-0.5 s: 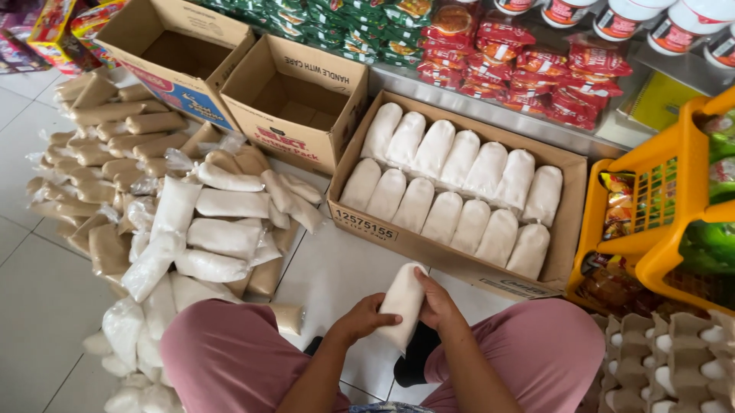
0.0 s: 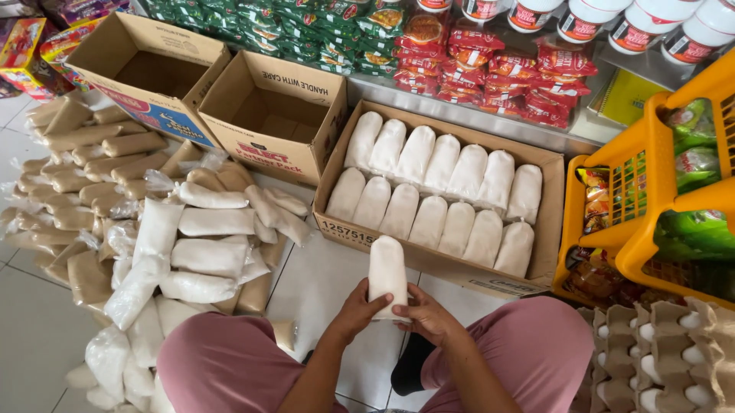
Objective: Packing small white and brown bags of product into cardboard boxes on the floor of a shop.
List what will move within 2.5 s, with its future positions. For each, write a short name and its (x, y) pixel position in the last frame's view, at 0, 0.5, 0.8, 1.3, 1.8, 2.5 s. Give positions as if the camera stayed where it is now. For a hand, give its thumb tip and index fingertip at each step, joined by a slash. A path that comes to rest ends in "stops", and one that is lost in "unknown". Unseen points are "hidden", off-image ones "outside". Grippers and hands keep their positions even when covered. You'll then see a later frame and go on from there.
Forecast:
small white bag of product: (387, 276) (456, 205) (502, 188) (539, 183) (536, 175) (529, 179)
left hand: (390, 296)/(382, 280) (452, 242)/(430, 205) (497, 216)/(479, 185) (521, 207)/(515, 179) (528, 210)/(524, 189) (469, 227)/(475, 224)
right hand: (394, 306)/(394, 285) (460, 233)/(466, 216) (506, 209)/(508, 195) (536, 207)/(536, 197) (538, 201)/(547, 191) (514, 207)/(527, 194)

